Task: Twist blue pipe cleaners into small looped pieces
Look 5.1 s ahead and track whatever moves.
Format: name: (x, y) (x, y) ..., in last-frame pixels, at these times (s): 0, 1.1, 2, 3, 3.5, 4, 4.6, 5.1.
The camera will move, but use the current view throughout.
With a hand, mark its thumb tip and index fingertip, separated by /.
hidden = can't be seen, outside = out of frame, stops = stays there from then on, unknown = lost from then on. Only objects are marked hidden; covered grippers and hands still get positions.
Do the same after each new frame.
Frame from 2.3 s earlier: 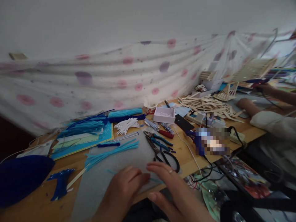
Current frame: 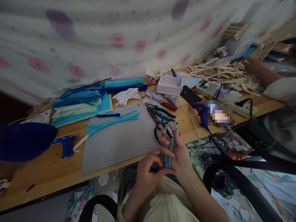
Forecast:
light blue pipe cleaner: (172, 147) (170, 142) (164, 146) (155, 132) (151, 128) (152, 130) (157, 135) (160, 139)
left hand: (172, 167)/(163, 169) (170, 169)/(168, 170) (160, 170)/(156, 173) (150, 150)/(149, 157) (144, 144)/(144, 152) (144, 148)/(145, 153) (157, 159)/(153, 148) (160, 169)/(164, 166)
right hand: (176, 129)/(171, 124) (175, 129)/(169, 126) (168, 125)/(164, 127) (161, 116)/(163, 114) (158, 114)/(160, 113) (160, 115)/(162, 113) (162, 117)/(164, 113) (166, 121)/(166, 117)

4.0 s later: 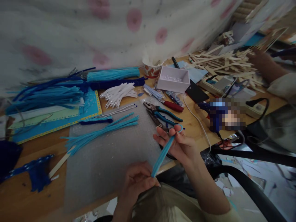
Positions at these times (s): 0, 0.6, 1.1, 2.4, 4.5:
light blue pipe cleaner: (164, 153) (172, 163) (183, 178) (179, 180) (156, 149)
left hand: (153, 179)/(154, 183) (175, 199)/(166, 179) outside outside unknown
right hand: (177, 134)/(177, 128) (180, 138)/(180, 129) (190, 148)/(186, 138) (188, 149)/(183, 140) (185, 137)/(172, 131)

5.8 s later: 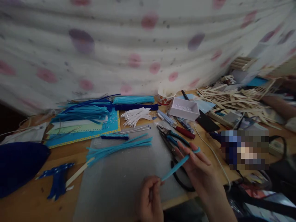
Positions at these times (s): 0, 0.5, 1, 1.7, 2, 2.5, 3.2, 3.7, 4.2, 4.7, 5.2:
light blue pipe cleaner: (179, 165) (179, 174) (183, 181) (199, 190) (200, 191) (204, 205) outside outside outside (209, 217) outside
left hand: (156, 181)/(158, 181) (151, 190)/(152, 188) (155, 193)/(156, 190) (177, 203)/(174, 199) (181, 204)/(179, 197) (202, 211)/(210, 208) outside/(218, 220) outside outside outside/(202, 214) outside
right hand: (191, 152)/(190, 145) (193, 160)/(193, 152) (204, 165)/(201, 159) (216, 176)/(220, 169) (217, 178)/(221, 171) (204, 204)/(207, 193) (227, 218)/(213, 211) (222, 218)/(208, 211) outside (199, 214)/outside outside

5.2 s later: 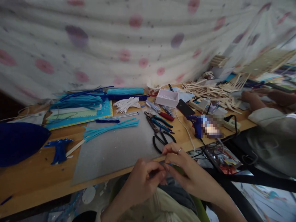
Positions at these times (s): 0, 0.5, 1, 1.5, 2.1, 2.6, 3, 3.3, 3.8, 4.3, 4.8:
light blue pipe cleaner: (162, 173) (168, 205) (163, 154) (150, 168) (142, 151) (144, 166) (139, 147) (136, 152) (141, 169) (136, 164) (150, 158)
left hand: (167, 171)/(168, 183) (179, 182)/(176, 201) (155, 157)/(165, 154) (156, 157)/(162, 155) (159, 150)/(158, 155) (160, 150)/(158, 158) (146, 145)/(128, 132) (149, 149)/(150, 148) (143, 147)/(144, 155) (146, 152)/(151, 155) (155, 156)/(155, 169)
right hand: (167, 165)/(168, 172) (183, 184)/(180, 190) (169, 145)/(171, 153) (163, 146)/(168, 155) (163, 148)/(162, 153) (167, 148)/(165, 150) (158, 142)/(159, 146) (152, 142)/(152, 146) (151, 146)/(148, 145) (159, 145)/(153, 145) (163, 154)/(162, 157)

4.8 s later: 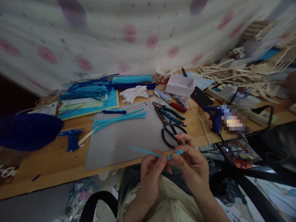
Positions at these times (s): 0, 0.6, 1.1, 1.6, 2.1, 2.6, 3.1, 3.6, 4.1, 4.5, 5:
light blue pipe cleaner: (158, 155) (160, 181) (162, 168) (159, 161) (160, 166) (158, 170) (169, 183) (160, 189) (167, 175) (163, 170) (178, 178)
left hand: (164, 155)/(164, 168) (160, 165)/(168, 164) (166, 160)/(165, 174) (167, 164)/(164, 157) (158, 174)/(161, 168) (164, 169)/(167, 163) (172, 178)/(167, 191) (163, 175)/(170, 173) (171, 168)/(169, 179) (161, 161)/(168, 162) (173, 168)/(168, 187)
right hand: (174, 153)/(172, 156) (168, 158)/(168, 159) (176, 161)/(175, 160) (172, 150)/(173, 153) (173, 150)/(174, 155) (173, 155)/(172, 158) (185, 185)/(184, 183) (174, 167)/(172, 164) (183, 168)/(182, 166) (170, 151)/(169, 151) (192, 174)/(187, 168)

